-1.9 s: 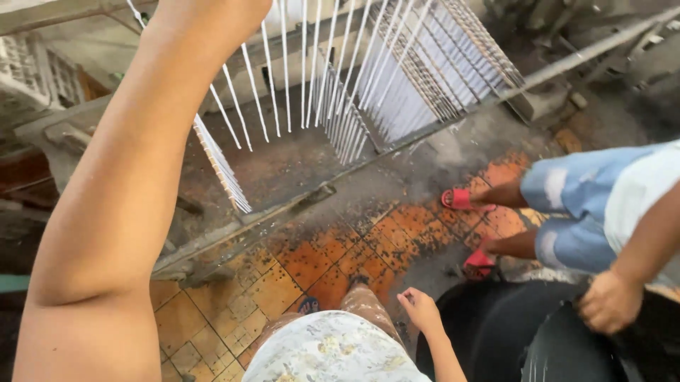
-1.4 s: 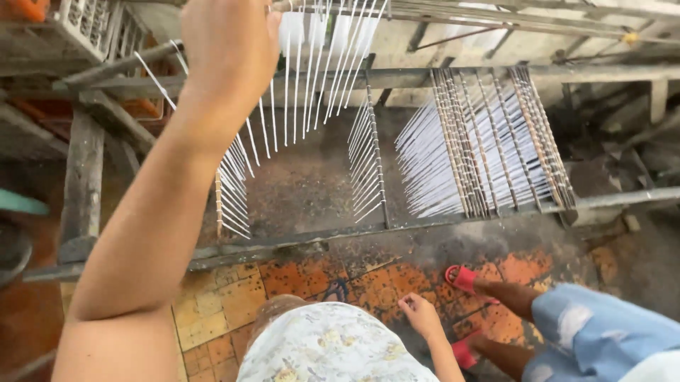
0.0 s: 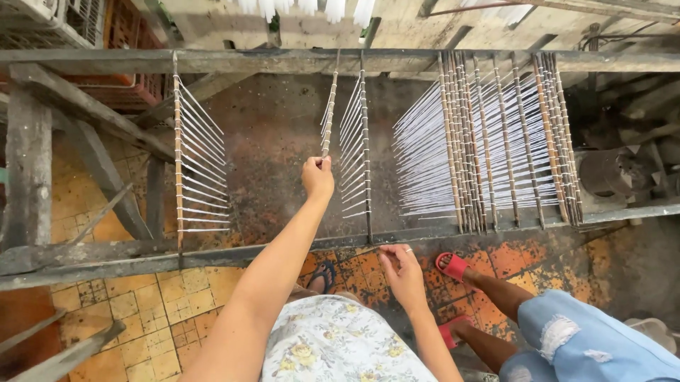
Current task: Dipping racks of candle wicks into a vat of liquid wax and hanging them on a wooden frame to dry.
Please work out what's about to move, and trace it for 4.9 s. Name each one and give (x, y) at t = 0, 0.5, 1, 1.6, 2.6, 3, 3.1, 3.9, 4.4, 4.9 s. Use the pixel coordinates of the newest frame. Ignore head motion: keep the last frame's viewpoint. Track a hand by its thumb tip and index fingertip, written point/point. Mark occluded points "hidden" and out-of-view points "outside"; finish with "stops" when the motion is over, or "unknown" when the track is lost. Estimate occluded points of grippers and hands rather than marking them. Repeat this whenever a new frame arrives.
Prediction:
wooden rod with hanging white wicks: (327, 136) (333, 146) (337, 147) (336, 146) (331, 150) (331, 150) (331, 150) (331, 150) (331, 150) hidden
wooden rod with hanging white wicks: (449, 143) (449, 143) (449, 143) (449, 143) (447, 136) (454, 138) (456, 141) (560, 182) outside hidden
left hand: (327, 160)/(323, 165) (339, 164)/(334, 165) (344, 166)/(339, 167) (353, 159)/(351, 157) (450, 185)/(440, 180) (457, 186)/(450, 186) (456, 188)/(449, 187) (542, 216)/(543, 210) outside outside
right hand: (383, 257)/(381, 251) (380, 251)/(385, 233) (376, 253)/(383, 231) (378, 251)/(383, 233) (440, 232)/(464, 216) (451, 233)/(476, 218) (456, 235)/(481, 221) (400, 328)/(426, 308) outside outside

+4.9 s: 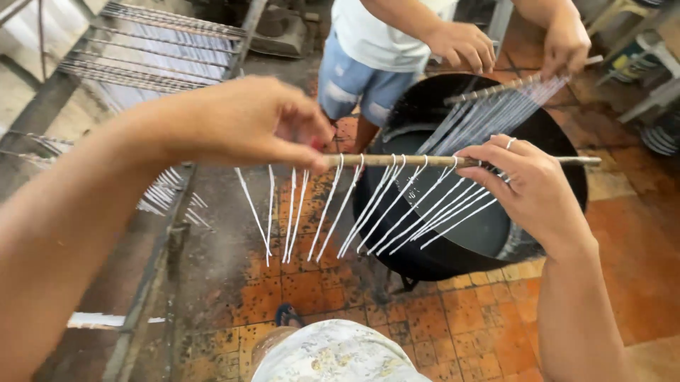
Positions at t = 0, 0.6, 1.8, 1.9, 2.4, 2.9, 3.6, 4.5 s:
wooden rod with hanging white wicks: (377, 161) (590, 203) (650, 100) (660, 98) (582, 107) (487, 133) (436, 207) (449, 178)
left hand: (327, 171)/(327, 157) (588, 202)/(574, 182) (598, 93)/(592, 77) (621, 97)/(616, 78) (559, 113)/(552, 111) (466, 142)/(464, 137) (418, 212)/(418, 212) (427, 182)/(430, 184)
right hand: (459, 174)/(455, 156) (639, 221)/(643, 202) outside outside (663, 121)/outside (511, 221)/(512, 211) (510, 215)/(512, 209) (508, 221)/(506, 219)

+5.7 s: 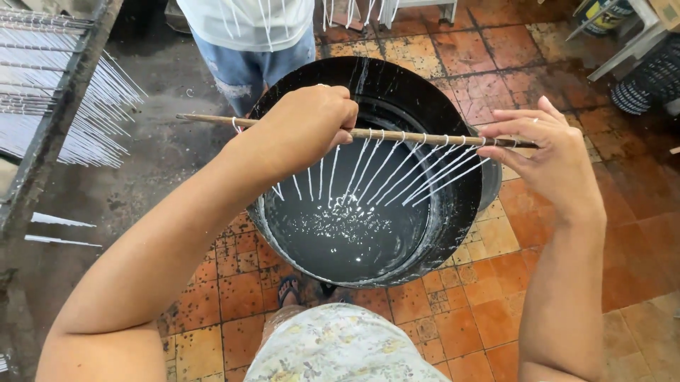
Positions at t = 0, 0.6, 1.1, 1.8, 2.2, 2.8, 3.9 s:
wooden rod with hanging white wicks: (358, 134) (375, 142) (384, 128) (367, 100) (356, 166) (345, 209) (371, 110)
left hand: (347, 140)/(339, 137) (352, 146)/(342, 143) (363, 138)/(356, 131) (351, 109)/(346, 101) (340, 170)/(337, 166) (333, 212)/(330, 210) (352, 115)/(347, 108)
right hand: (477, 155)/(482, 136) (507, 193)/(508, 172) (434, 218)/(440, 193) (386, 247)/(384, 232) (378, 244)/(378, 245) (389, 233)/(392, 247) (412, 122)/(409, 106)

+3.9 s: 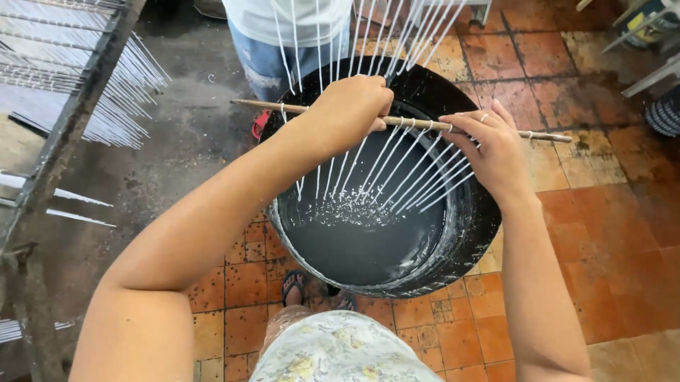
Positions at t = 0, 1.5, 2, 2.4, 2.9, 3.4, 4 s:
wooden rod with hanging white wicks: (402, 122) (449, 129) (479, 127) (485, 126) (479, 122) (480, 115) (482, 116)
left hand: (381, 126)/(376, 118) (334, 202)/(320, 155) (334, 221)/(327, 181) (329, 229)/(324, 190) (323, 238)/(319, 200) (344, 237)/(335, 195) (344, 237)/(336, 206)
right hand: (442, 138)/(442, 121) (507, 152)/(509, 134) (546, 158)/(550, 134) (562, 158)/(565, 133) (576, 156)/(573, 133) (584, 146)/(583, 127) (579, 147)/(576, 126)

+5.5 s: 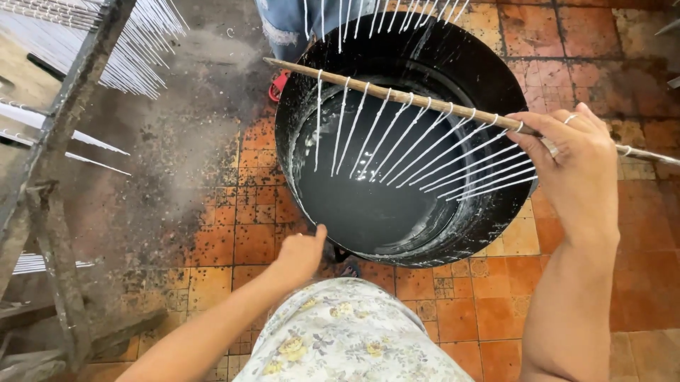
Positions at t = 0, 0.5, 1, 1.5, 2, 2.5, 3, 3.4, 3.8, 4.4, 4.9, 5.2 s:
wooden rod with hanging white wicks: (467, 112) (453, 121) (443, 118) (396, 148) (374, 182) (373, 187) (386, 169) (420, 135) (460, 132) (431, 90) (381, 175) (376, 177)
left hand: (302, 255)/(321, 226) (387, 227)/(395, 221) (438, 126)/(436, 117) (401, 153)/(401, 149) (375, 185)/(376, 182) (374, 191)/(376, 186) (387, 173)/(387, 168) (427, 142)/(425, 136) (466, 141)/(468, 133) (436, 98)/(438, 92) (385, 177)/(385, 173) (381, 179)/(381, 176)
right hand: (510, 135)/(509, 120) (492, 140)/(493, 123) (479, 137)/(483, 124) (438, 201)/(449, 178) (421, 222)/(423, 214) (422, 218)/(422, 213) (419, 223)/(421, 218) (482, 192)/(481, 186) (593, 172)/(597, 161) (426, 228)/(423, 234) (427, 227)/(430, 243) (430, 221)/(448, 200)

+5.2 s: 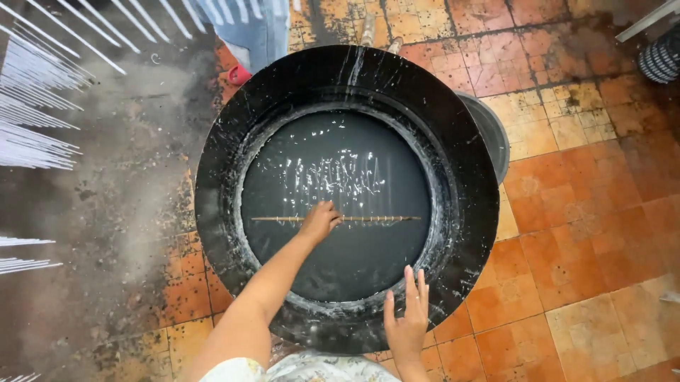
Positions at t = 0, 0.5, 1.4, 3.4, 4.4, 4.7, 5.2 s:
wooden rod with hanging white wicks: (335, 219) (348, 181) (329, 186) outside outside outside outside
left hand: (340, 221)/(340, 216) (359, 184)/(356, 181) (350, 193)/(331, 183) outside outside outside outside
right hand: (391, 294)/(407, 270) (385, 301)/(385, 287) (374, 318)/(366, 308) (132, 187)/(139, 186) (137, 199)/(147, 197) (145, 195)/(155, 194) (139, 194)/(147, 193)

